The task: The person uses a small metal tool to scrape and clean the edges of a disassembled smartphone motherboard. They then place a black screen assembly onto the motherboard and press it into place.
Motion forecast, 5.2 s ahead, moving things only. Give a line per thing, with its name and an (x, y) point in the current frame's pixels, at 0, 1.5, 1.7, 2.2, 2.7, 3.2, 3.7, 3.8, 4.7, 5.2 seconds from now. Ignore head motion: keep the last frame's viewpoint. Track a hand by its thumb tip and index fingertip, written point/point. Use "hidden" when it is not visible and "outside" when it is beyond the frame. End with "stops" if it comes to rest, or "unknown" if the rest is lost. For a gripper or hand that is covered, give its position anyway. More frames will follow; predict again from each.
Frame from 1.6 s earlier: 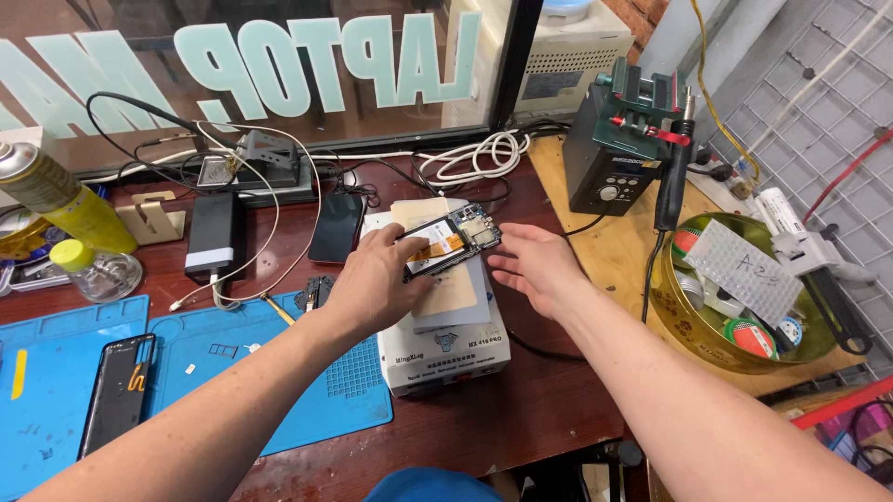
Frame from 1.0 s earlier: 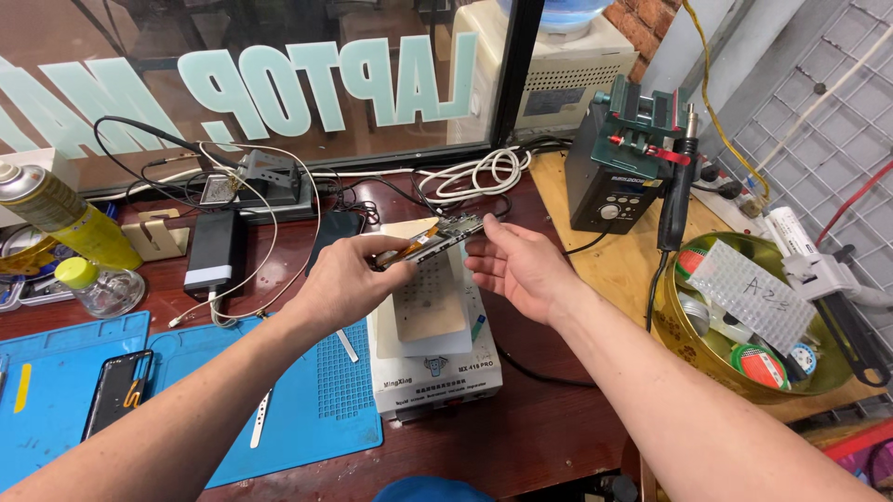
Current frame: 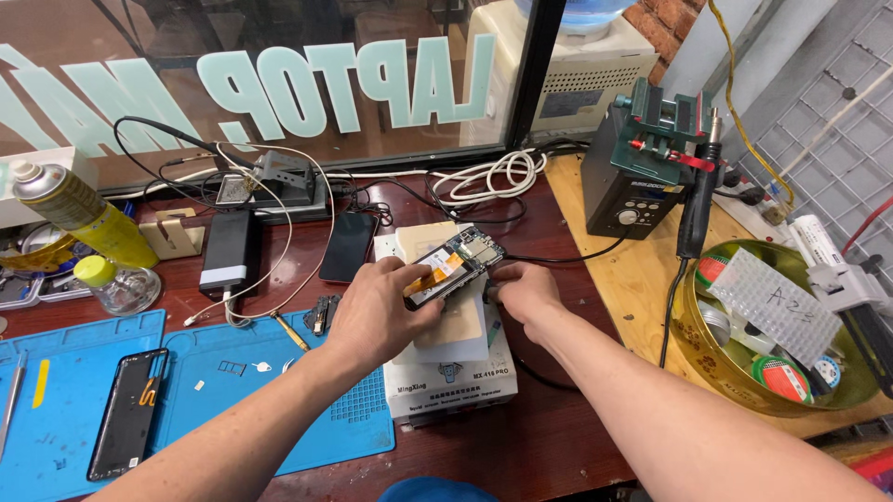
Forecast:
disassembled smartphone with black screen: (449, 266) (443, 277) (443, 277) (443, 277) (443, 277) (450, 265) (433, 242) (433, 244) (430, 255) (430, 254)
left hand: (437, 306)/(425, 273) (228, 379)/(230, 380) (222, 380)/(225, 384) (258, 346)/(258, 348) (364, 288)/(358, 271) (424, 305)/(414, 278) (392, 240)/(389, 245) (389, 239)/(386, 248) (385, 220)/(393, 238) (385, 221)/(388, 235)
right hand: (491, 295)/(494, 277) (488, 300)/(499, 302) (481, 303)/(493, 302) (478, 304)/(491, 298) (489, 294)/(498, 293) (525, 245)/(529, 240) (504, 208)/(500, 215) (506, 217)/(502, 222) (459, 225)/(460, 221) (456, 224)/(456, 221)

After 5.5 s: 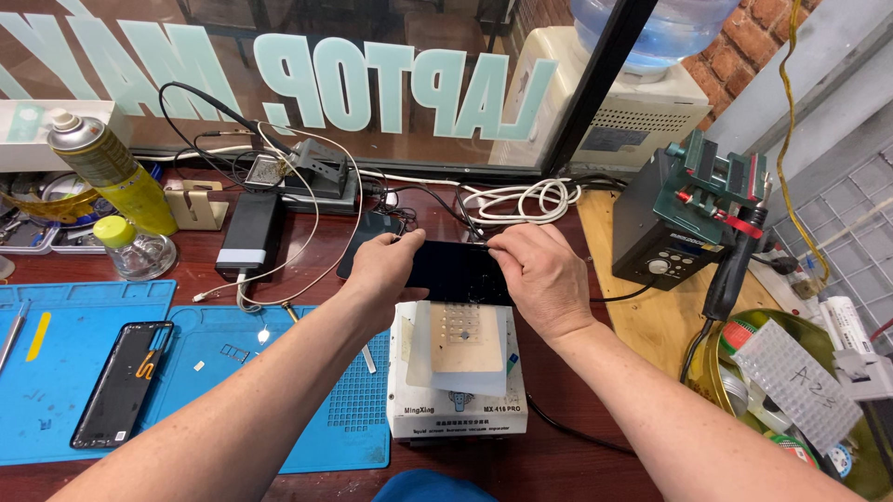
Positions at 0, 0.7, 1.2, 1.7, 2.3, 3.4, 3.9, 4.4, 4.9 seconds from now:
small thin metal blade tool: hidden (506, 236) (494, 242) (497, 236) (486, 242) stops
right hand: (493, 252)/(494, 248) (512, 238)/(512, 234) (507, 244)/(506, 240) (506, 233)/(510, 228) (495, 245)/(497, 244) (494, 244)/(497, 243) (499, 239)/(499, 239) (502, 244)/(504, 243) (501, 246)/(503, 246)

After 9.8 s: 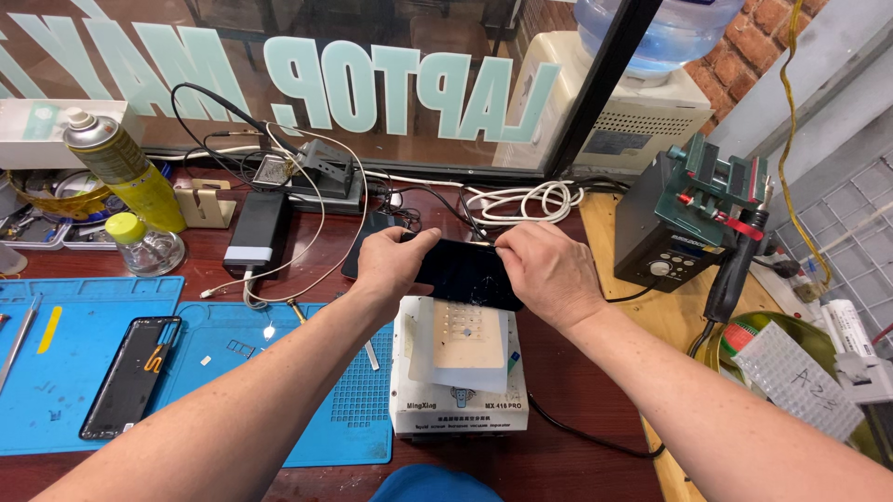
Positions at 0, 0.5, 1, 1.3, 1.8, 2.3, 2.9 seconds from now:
left hand: (437, 233)/(430, 248) (437, 233)/(431, 247) (437, 236)/(432, 252) (434, 236)/(430, 252) (435, 236)/(431, 251) (435, 244)/(426, 260) (431, 251)/(424, 255)

